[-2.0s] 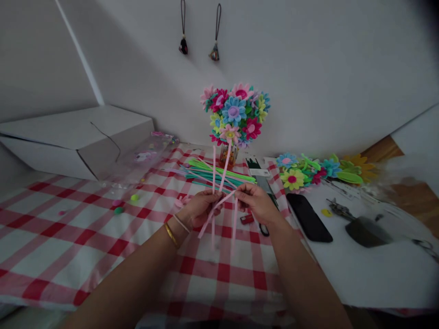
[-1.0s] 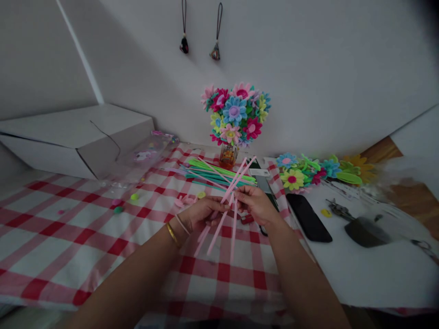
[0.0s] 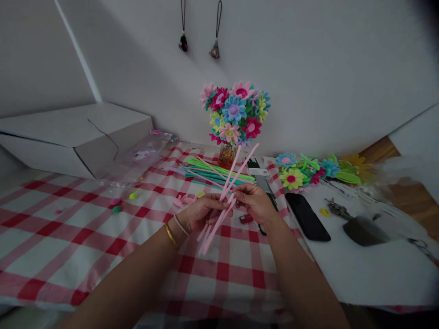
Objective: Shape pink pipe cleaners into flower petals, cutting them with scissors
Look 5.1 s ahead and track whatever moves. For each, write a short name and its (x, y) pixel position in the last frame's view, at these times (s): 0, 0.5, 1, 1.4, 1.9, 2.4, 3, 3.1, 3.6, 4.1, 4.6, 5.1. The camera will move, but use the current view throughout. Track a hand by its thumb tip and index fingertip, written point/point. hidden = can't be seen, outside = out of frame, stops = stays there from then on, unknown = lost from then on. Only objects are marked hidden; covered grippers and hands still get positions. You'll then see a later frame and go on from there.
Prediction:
black-handled scissors: (262, 228) (262, 228) (262, 228) (262, 228) (262, 228) (262, 218) (294, 215) (274, 217) (233, 197) (233, 197) (238, 198) (239, 200)
pink pipe cleaner: (221, 219) (227, 221) (228, 222) (228, 219) (222, 216) (215, 206) (214, 203) (212, 203) (207, 196) (210, 197) (214, 204) (212, 206)
pink pipe cleaner: (228, 190) (229, 191) (228, 192) (227, 192) (221, 191) (210, 185) (209, 182) (208, 182) (202, 176) (208, 182) (222, 185) (225, 183)
pink pipe cleaner: (224, 194) (224, 197) (224, 198) (224, 196) (219, 192) (209, 185) (207, 183) (206, 183) (200, 176) (206, 182) (216, 188) (217, 187)
left hand: (229, 206)/(233, 207) (233, 209)/(234, 211) (233, 209)/(239, 209) (232, 209)/(239, 209) (232, 203)/(230, 204) (221, 193)/(219, 197) (221, 191)/(219, 191) (220, 189)/(217, 188) (213, 184)/(210, 183) (220, 189)/(217, 189) (225, 196)/(227, 193) (222, 195)/(224, 195)
right hand: (235, 194)/(236, 192) (239, 194)/(238, 193) (237, 193)/(236, 193) (235, 193)/(234, 195) (246, 185)/(242, 187) (267, 227)/(267, 218) (306, 221)/(283, 216) (300, 220)/(263, 216) (256, 200)/(231, 206) (251, 200)/(229, 206) (239, 198)/(232, 205) (235, 203)/(237, 212)

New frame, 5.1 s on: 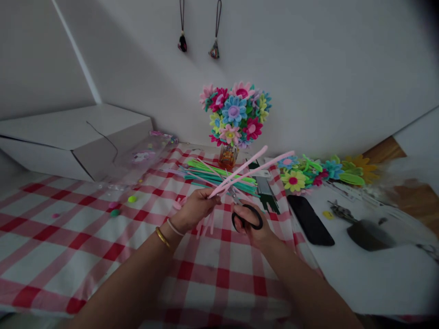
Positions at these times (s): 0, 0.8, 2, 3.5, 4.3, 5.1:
black-handled scissors: (239, 206) (253, 192) (232, 211) (254, 197) (261, 196) (258, 194)
pink pipe cleaner: (211, 210) (182, 202) (181, 207) stops
pink pipe cleaner: (225, 186) (186, 176) (238, 199) (236, 206) (225, 228) (224, 218)
pink pipe cleaner: (217, 190) (184, 175) hidden (219, 207) (224, 209) (218, 199)
left hand: (222, 199)/(224, 198) (198, 184)/(186, 190) (230, 214)/(228, 218) (232, 212)/(230, 212) (236, 215)/(234, 216) (234, 210)/(233, 212)
right hand: (235, 207)/(237, 217) (247, 194)/(245, 194) (242, 208)/(231, 201) (243, 208)/(245, 196) (247, 200)/(255, 192) (246, 201)/(252, 190)

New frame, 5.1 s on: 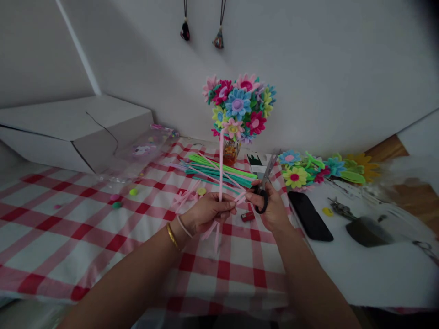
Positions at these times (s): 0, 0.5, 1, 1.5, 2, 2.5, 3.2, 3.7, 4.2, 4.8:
black-handled scissors: (263, 187) (265, 188) (266, 189) (237, 206) (239, 203) (239, 201) (243, 203) (256, 193) (249, 193) (233, 207)
pink pipe cleaner: (226, 212) (224, 215) (225, 212) (214, 190) (221, 192) (225, 194) (224, 193) (200, 194) (172, 208) (180, 204)
pink pipe cleaner: (221, 193) (221, 200) (220, 194) (203, 183) (207, 184) (215, 186) (213, 188) (195, 178) (175, 167) (238, 199)
left hand: (236, 204)/(235, 206) (235, 207)/(236, 205) (236, 201)/(235, 204) (224, 182)/(222, 182) (229, 189)/(228, 188) (233, 190)/(236, 194) (231, 193)/(234, 192) (214, 180)/(211, 192) (190, 173)/(190, 177) (235, 218)/(231, 223)
right hand: (249, 195)/(255, 185) (246, 200)/(254, 184) (249, 195)/(254, 182) (247, 203)/(225, 213) (250, 198)/(229, 209) (253, 196)/(230, 210) (250, 204)/(233, 215) (257, 194)/(238, 195) (244, 196)/(238, 196) (238, 208)/(231, 198)

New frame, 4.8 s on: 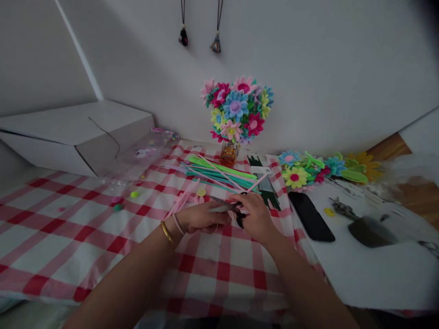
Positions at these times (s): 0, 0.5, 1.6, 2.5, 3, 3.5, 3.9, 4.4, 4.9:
black-handled scissors: (232, 207) (248, 200) (264, 190) (233, 209) (237, 204) (238, 204) (255, 193) (244, 198) (250, 191)
pink pipe cleaner: (237, 200) (222, 214) (225, 215) (211, 195) (219, 197) (220, 196) (199, 188) (166, 207) hidden
left hand: (234, 219)/(230, 223) (231, 209)/(231, 212) (237, 202)/(240, 204) (220, 184)/(222, 186) (230, 192)/(232, 200) (231, 197)/(236, 203) (213, 182)/(213, 189) (188, 183)/(180, 189) (209, 188)/(208, 194)
right hand: (237, 209)/(230, 199) (238, 213)/(238, 201) (244, 199)/(252, 189) (236, 209)/(224, 220) (248, 199)/(227, 212) (245, 207)/(232, 218) (251, 195)/(242, 198) (234, 208)/(236, 200) (252, 191)/(250, 183)

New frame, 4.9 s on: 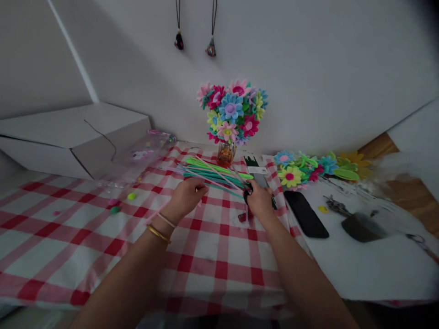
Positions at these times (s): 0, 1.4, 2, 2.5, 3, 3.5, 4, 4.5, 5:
black-handled scissors: (247, 191) (250, 194) (244, 197) (259, 190) (260, 189) (257, 190) (259, 190) (255, 190) (229, 209)
pink pipe cleaner: (222, 175) (228, 201) (232, 208) (238, 200) (231, 209) (224, 214) (224, 214) (223, 203) (206, 197)
left hand: (206, 188)/(205, 195) (225, 205)/(228, 206) (221, 202)/(226, 203) (232, 206)/(234, 210) (233, 202)/(234, 205) (232, 205)/(231, 209) (235, 203)/(238, 208) (232, 197)/(233, 205) (215, 183)/(217, 185)
right hand: (249, 191)/(246, 183) (238, 209)/(240, 196) (235, 213)/(236, 201) (244, 198)/(247, 190) (244, 197)/(248, 188) (244, 199)/(247, 189) (243, 197)/(249, 187) (242, 195)/(244, 188) (232, 211)/(219, 220)

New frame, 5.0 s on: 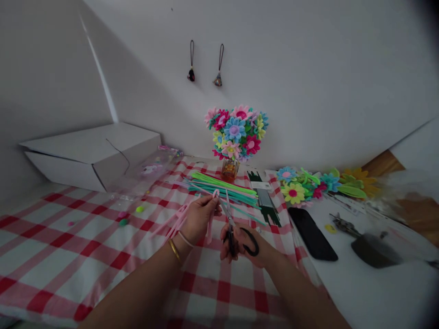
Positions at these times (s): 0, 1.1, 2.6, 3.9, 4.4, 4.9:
black-handled scissors: (233, 226) (238, 220) (244, 214) (237, 219) (244, 219) (231, 226)
pink pipe cleaner: (211, 213) (218, 221) (215, 195) (214, 213) (210, 214) (208, 215)
left hand: (220, 199)/(222, 200) (227, 206)/(230, 208) (216, 197)/(217, 197) (202, 191)/(200, 193) (213, 194)/(214, 196) (220, 199)/(218, 200)
right hand: (236, 227)/(223, 237) (242, 223)/(230, 233) (232, 227)/(238, 217) (226, 235)/(230, 224) (239, 226)/(235, 224) (233, 232)/(223, 238)

